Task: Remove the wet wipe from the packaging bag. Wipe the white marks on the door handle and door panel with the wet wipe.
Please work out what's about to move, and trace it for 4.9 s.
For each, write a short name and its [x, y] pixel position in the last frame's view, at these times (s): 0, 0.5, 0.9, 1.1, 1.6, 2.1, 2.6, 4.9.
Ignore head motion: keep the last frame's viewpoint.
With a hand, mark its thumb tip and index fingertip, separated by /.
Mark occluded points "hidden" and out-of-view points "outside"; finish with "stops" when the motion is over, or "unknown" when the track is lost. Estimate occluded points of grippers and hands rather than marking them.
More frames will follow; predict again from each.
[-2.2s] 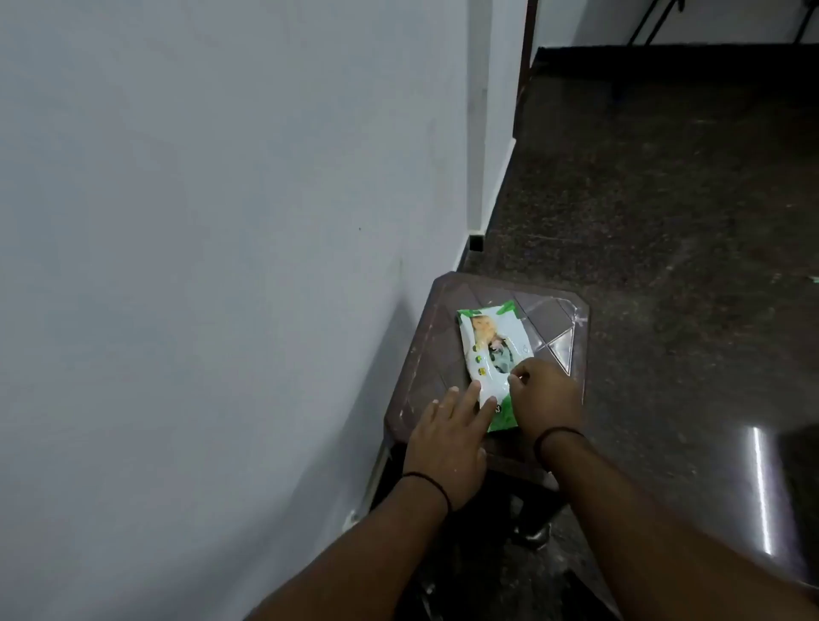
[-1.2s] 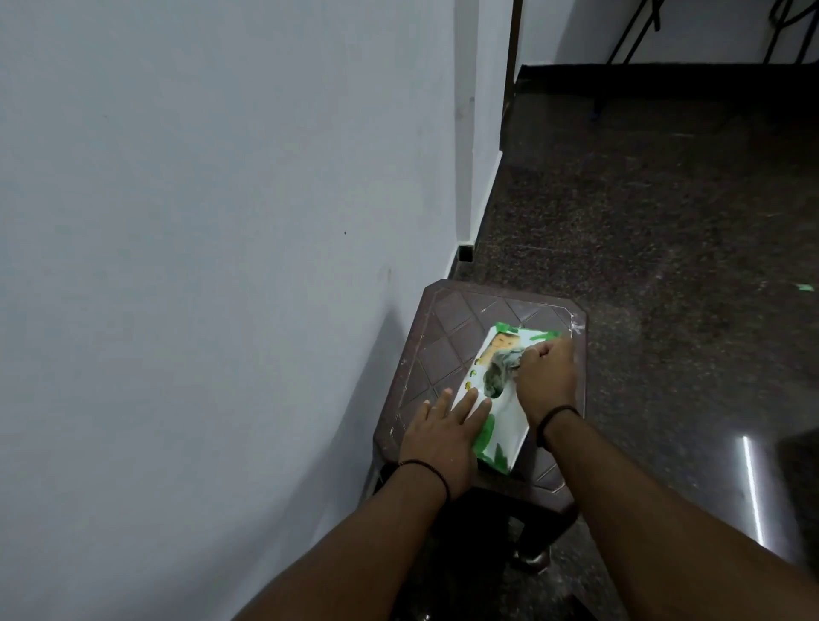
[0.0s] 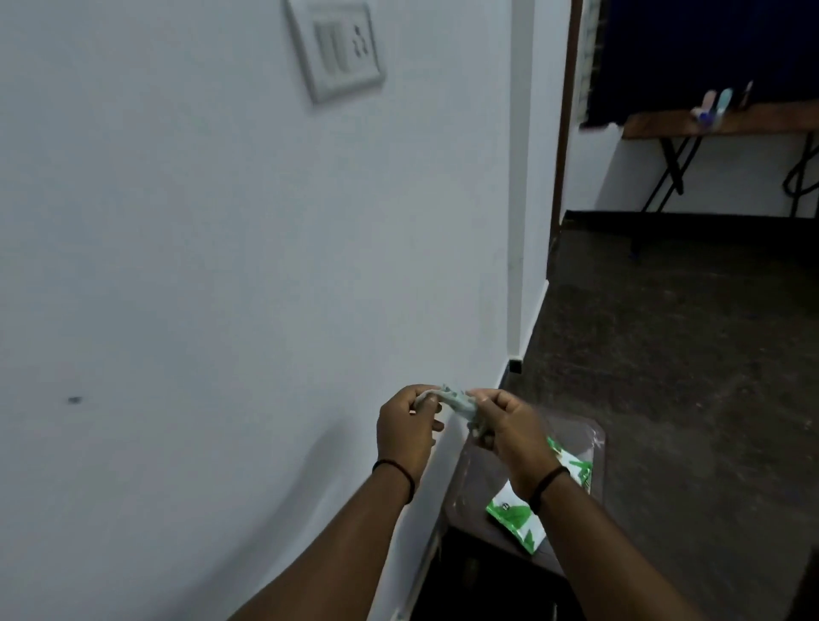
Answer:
pale green wet wipe: [454, 401] outside hidden hidden hidden hidden hidden hidden
left hand: [431, 400]/[444, 393] outside unknown
right hand: [474, 398]/[465, 400] [38, 490]/outside unknown

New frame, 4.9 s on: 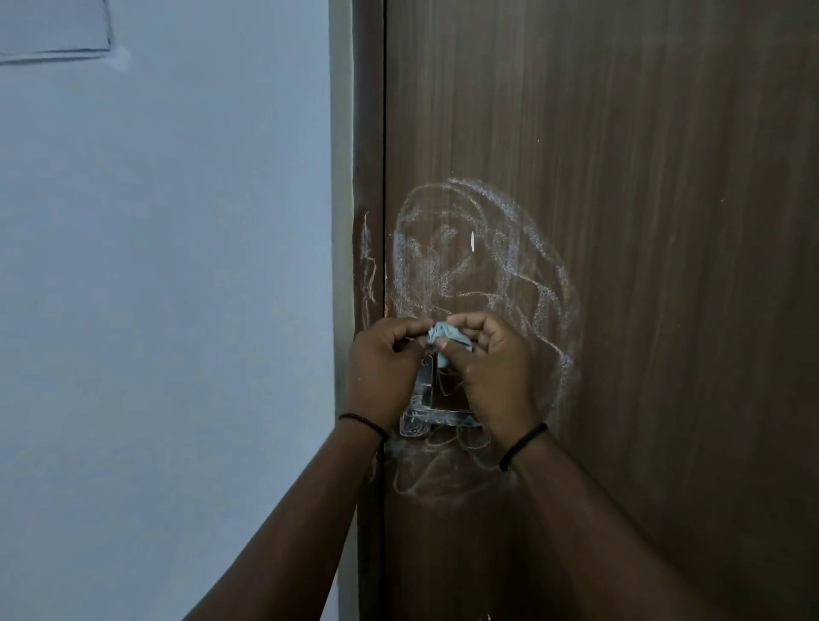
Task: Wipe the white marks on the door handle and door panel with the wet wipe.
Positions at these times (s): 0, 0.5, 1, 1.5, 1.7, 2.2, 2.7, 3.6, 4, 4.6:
pale green wet wipe: [448, 338] [431, 366] [422, 359] [423, 352] [411, 359] [438, 359] [425, 348] [433, 370] [432, 385] [430, 376]
left hand: [414, 342]/[427, 328] [413, 369]/[411, 366] [388, 373]/[395, 360] [383, 367]/[392, 354] [382, 367]/[390, 353] [386, 369]/[390, 356] [391, 367]/[394, 352] [392, 367]/[394, 353] [389, 369]/[395, 352] [382, 370]/[393, 348]
right hand: [439, 340]/[448, 322] [430, 367]/[434, 347] [419, 362]/[420, 349] [424, 356]/[426, 343] [415, 363]/[411, 351] [438, 357]/[438, 349] [423, 347]/[423, 345] [426, 366]/[435, 377] [432, 377]/[441, 387] [432, 371]/[439, 380]

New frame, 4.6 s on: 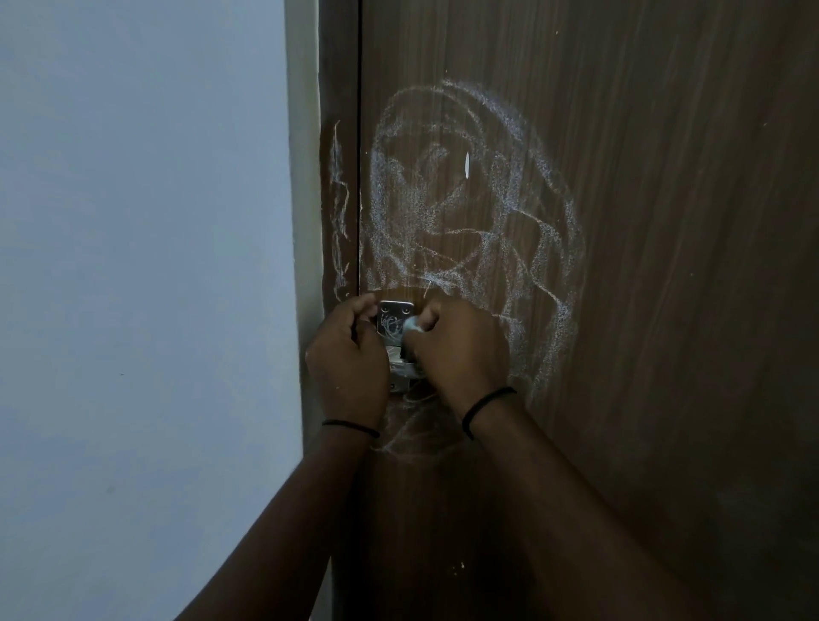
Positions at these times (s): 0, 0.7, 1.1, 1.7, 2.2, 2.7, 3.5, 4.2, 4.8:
pale green wet wipe: [412, 325] [413, 310] [391, 297] [375, 299] [374, 322] [372, 335] [370, 357] [378, 389] [399, 397]
left hand: [356, 317]/[369, 292] [356, 315]/[365, 288] [367, 301]/[364, 278] [373, 315]/[372, 308] [375, 330]/[378, 335] [374, 349]/[375, 350] [373, 371]/[372, 367] [382, 395]/[384, 390] [398, 396]/[399, 396]
right hand: [414, 320]/[422, 330] [409, 310]/[418, 322] [406, 295]/[407, 286] [431, 310]/[420, 303] [434, 314]/[425, 312] [435, 315]/[425, 314] [493, 291]/[456, 277] [524, 329]/[494, 315] [501, 384]/[487, 381]

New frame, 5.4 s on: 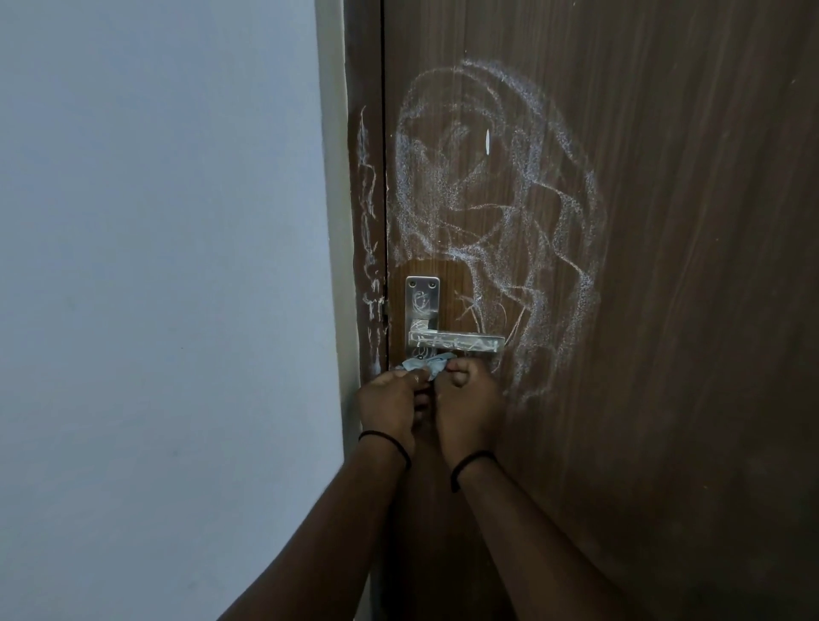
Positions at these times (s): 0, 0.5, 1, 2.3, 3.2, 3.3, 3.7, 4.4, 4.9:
pale green wet wipe: [426, 365] [434, 363] [436, 366] [425, 364] [429, 363] [439, 334] [428, 369] [419, 355] [414, 353]
left hand: [426, 373]/[427, 376] [413, 375]/[418, 369] [393, 363]/[419, 371] [394, 374]/[405, 365] [394, 374]/[405, 363] [397, 373]/[408, 364] [416, 380]/[419, 368] [382, 362]/[384, 344] [388, 356]/[386, 342]
right hand: [444, 369]/[444, 363] [431, 370]/[432, 372] [435, 372]/[441, 367] [438, 353]/[433, 362] [441, 357]/[435, 346] [441, 346]/[435, 338] [438, 367]/[436, 355] [412, 369]/[419, 357] [430, 358]/[433, 364]

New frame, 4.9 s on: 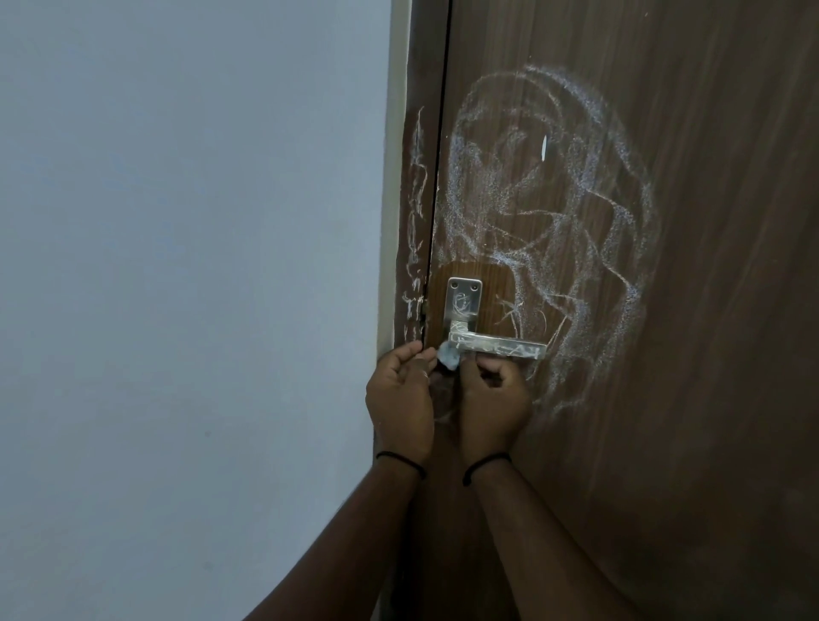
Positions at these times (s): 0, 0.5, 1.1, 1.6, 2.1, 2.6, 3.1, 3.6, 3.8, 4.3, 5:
pale green wet wipe: [449, 355] [449, 351] [469, 370] [463, 367] [457, 361] [467, 371] [465, 279] [456, 285] [461, 309] [461, 302] [457, 332]
left hand: [424, 356]/[424, 341] [429, 353]/[428, 337] [451, 369]/[455, 357] [447, 369]/[454, 363] [442, 369]/[449, 359] [455, 381]/[463, 366] [436, 344]/[439, 335] [417, 315]/[435, 307] [407, 311]/[430, 306] [407, 314]/[431, 307] [433, 318]/[442, 312]
right hand: [465, 360]/[468, 367] [460, 356]/[463, 361] [465, 380]/[478, 368] [465, 378]/[479, 355] [469, 359]/[475, 364] [473, 385]/[473, 368] [483, 284]/[475, 270] [475, 290]/[464, 289] [481, 304]/[467, 304] [487, 298]/[465, 293] [464, 318]/[450, 322]

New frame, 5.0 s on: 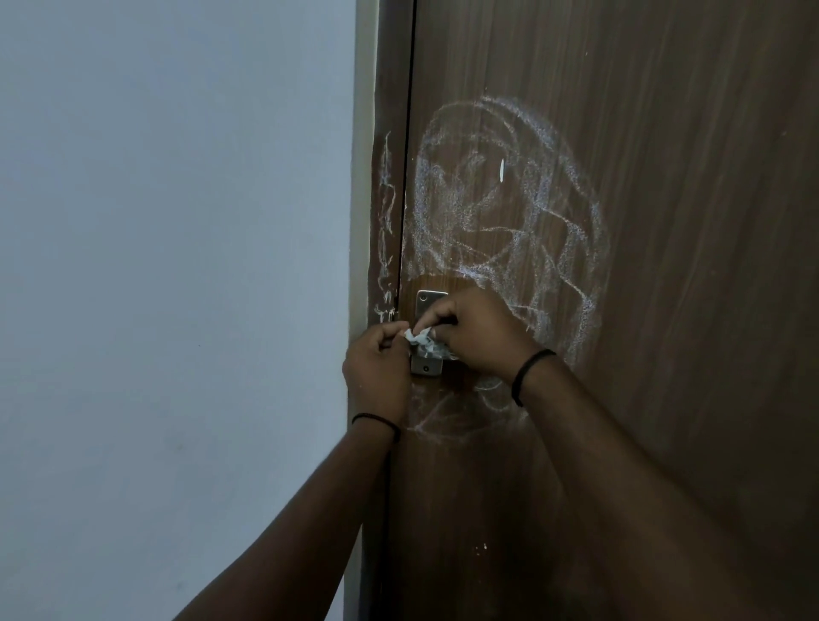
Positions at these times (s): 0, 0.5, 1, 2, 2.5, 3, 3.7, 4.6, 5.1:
pale green wet wipe: [425, 342] [420, 332] [430, 343] [438, 347] [464, 350] [429, 338] [437, 339] [502, 350] [498, 349]
left hand: [403, 329]/[411, 323] [391, 323]/[406, 325] [397, 321]/[403, 315] [404, 328]/[407, 320] [407, 334]/[408, 323] [362, 334]/[391, 326] [364, 333]/[392, 326] [399, 335]/[404, 332] [401, 343]/[401, 338]
right hand: [431, 328]/[417, 332] [437, 323]/[424, 321] [441, 331]/[425, 333] [450, 332]/[431, 334] [481, 340]/[459, 337] [444, 356]/[433, 354] [444, 352]/[444, 354] [505, 366]/[501, 354] [501, 357]/[499, 341]

